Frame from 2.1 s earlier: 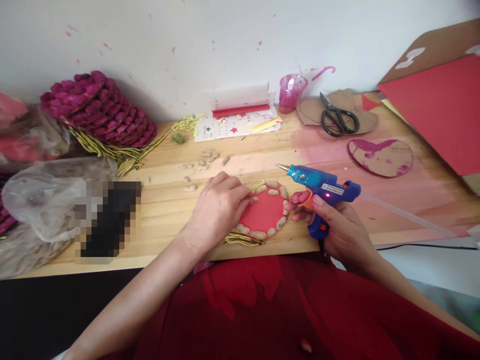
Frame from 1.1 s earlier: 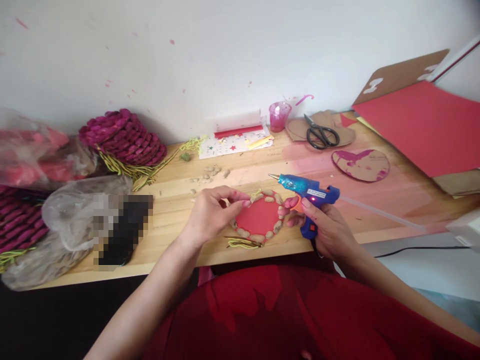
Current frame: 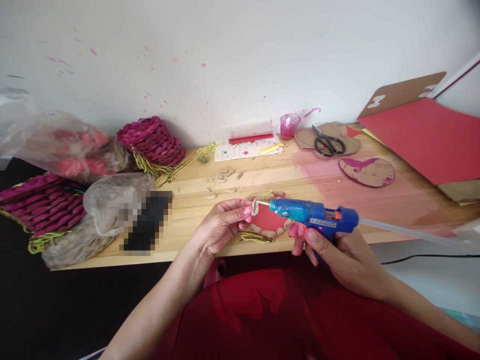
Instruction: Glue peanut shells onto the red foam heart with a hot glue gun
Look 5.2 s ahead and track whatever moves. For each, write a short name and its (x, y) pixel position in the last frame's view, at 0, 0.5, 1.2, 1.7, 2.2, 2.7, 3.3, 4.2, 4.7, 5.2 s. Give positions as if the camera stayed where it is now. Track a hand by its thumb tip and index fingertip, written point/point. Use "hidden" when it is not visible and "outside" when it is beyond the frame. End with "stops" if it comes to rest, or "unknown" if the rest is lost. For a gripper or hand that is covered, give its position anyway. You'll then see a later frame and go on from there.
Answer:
blue hot glue gun: (317, 216) (315, 217) (313, 216) (312, 216) (311, 214) (310, 219) (309, 225) (311, 223) (310, 224) (321, 201)
peanut shell: (255, 207) (254, 208) (252, 207) (252, 207) (252, 206) (248, 200) (251, 201) (251, 202) (253, 200) (257, 198)
left hand: (254, 210)/(252, 210) (254, 211)/(252, 209) (251, 210)/(249, 208) (251, 211)/(249, 208) (251, 210)/(249, 206) (248, 204)/(245, 206) (250, 206)/(248, 204) (250, 206)/(247, 206) (252, 205)/(247, 208) (259, 201)/(255, 197)

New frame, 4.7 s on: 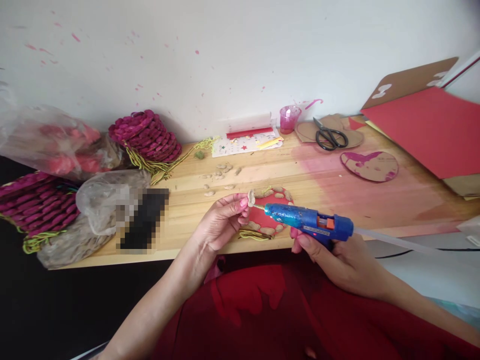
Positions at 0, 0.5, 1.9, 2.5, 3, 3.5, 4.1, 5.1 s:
blue hot glue gun: (311, 222) (322, 198) (316, 186) stops
peanut shell: (251, 198) (255, 195) (266, 199) (265, 200) (265, 199) (262, 199) (264, 199) hidden
left hand: (250, 203)/(245, 206) (257, 198)/(253, 194) (264, 198)/(264, 202) (261, 199)/(263, 203) (261, 199)/(263, 203) (253, 200)/(262, 196) (261, 198)/(264, 201) (249, 215)/(267, 202)
right hand: (298, 236)/(298, 248) (310, 208)/(304, 218) (307, 194)/(297, 195) stops

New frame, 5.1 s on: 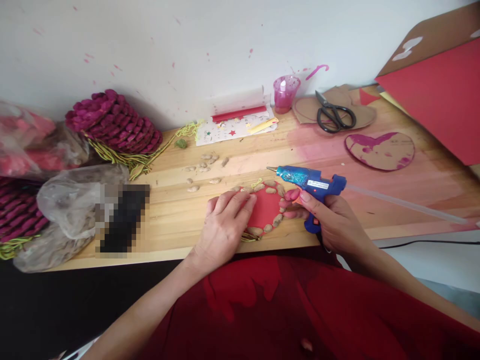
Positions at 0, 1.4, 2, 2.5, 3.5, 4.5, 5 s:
left hand: (235, 214)/(255, 198) (251, 212)/(254, 199) stops
right hand: (298, 194)/(289, 196) (291, 194)/(290, 197) (290, 194)/(289, 196) (294, 194)/(289, 197) (293, 194)/(289, 197) (289, 197)/(290, 197) (289, 198)/(289, 197)

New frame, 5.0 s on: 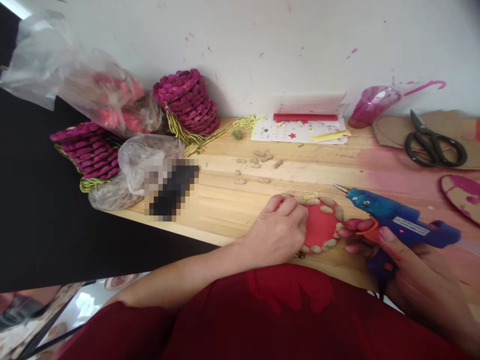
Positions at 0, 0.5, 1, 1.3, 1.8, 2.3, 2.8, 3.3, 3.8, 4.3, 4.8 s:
blue hot glue gun: (401, 221) (397, 219) (410, 220) (410, 223) (407, 221) (406, 220) (407, 220) (406, 220) (407, 219) (410, 221) (415, 222)
left hand: (302, 224)/(300, 217) (298, 224)/(304, 212) (296, 226)/(312, 214) (288, 217)/(303, 206) (235, 168)/(243, 162) (243, 165)/(252, 174) (246, 167)/(253, 169) (246, 168)/(249, 170) (249, 170)/(248, 173) (249, 172)/(249, 178) (321, 208)/(314, 212)
right hand: (369, 229)/(357, 226) (373, 225)/(357, 223) (384, 225)/(370, 228) (378, 229)/(366, 224) (377, 228)/(365, 225) (376, 226)/(364, 225) (377, 225)/(366, 226) (379, 225)/(365, 225) (380, 226)/(365, 225) (388, 226)/(370, 229) (391, 227)/(373, 229)

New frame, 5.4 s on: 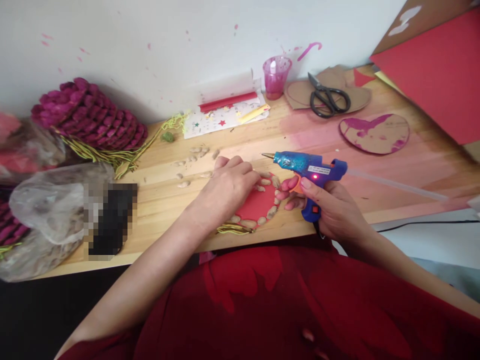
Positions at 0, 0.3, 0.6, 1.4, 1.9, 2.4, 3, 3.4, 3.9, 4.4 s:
blue hot glue gun: (311, 168) (311, 168) (311, 168) (310, 167) (311, 167) (311, 167) (310, 167) (315, 167) (314, 192) (301, 209)
peanut shell: (259, 188) (258, 187) (258, 187) (258, 187) (258, 187) (261, 188) (264, 184) (266, 182) (231, 191) (223, 199)
left hand: (259, 183)/(255, 186) (242, 176)/(236, 182) (243, 178)/(243, 180) (241, 176)/(240, 181) (247, 177)/(247, 182) (263, 184)/(259, 187) (266, 190)/(260, 190) (259, 184)/(256, 187) (233, 194)/(231, 190) (223, 203)/(222, 197)
right hand: (298, 180)/(291, 187) (298, 179)/(293, 187) (298, 179)/(292, 187) (298, 179)/(293, 187) (299, 179)/(292, 187) (299, 179)/(291, 187) (297, 179)/(291, 185) (302, 179)/(294, 186) (298, 209)/(286, 219) (285, 229)/(281, 247)

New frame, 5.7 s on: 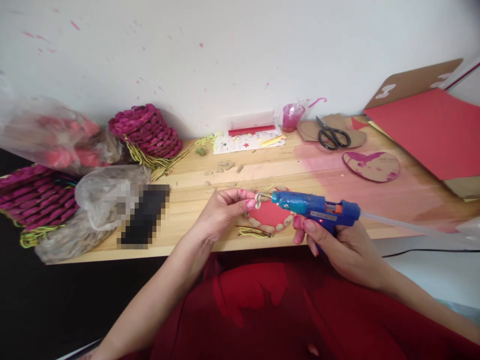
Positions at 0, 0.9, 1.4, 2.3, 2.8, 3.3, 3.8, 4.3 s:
blue hot glue gun: (317, 210) (316, 209) (316, 214) (316, 215) (317, 215) (318, 216) (331, 191) (325, 187)
peanut shell: (258, 201) (258, 199) (256, 194) (257, 194) (258, 194) (260, 194) (269, 190) (279, 195)
left hand: (260, 203)/(255, 199) (260, 201)/(256, 198) (257, 196)/(253, 193) (259, 197)/(255, 193) (259, 196)/(254, 193) (261, 197)/(256, 193) (269, 193)/(267, 190) (270, 195)/(274, 196)
right hand: (304, 224)/(300, 239) (303, 222)/(299, 236) (303, 230)/(303, 243) (303, 230)/(301, 242) (304, 230)/(303, 242) (305, 232)/(304, 243) (319, 197)/(308, 204) (314, 192)/(305, 199)

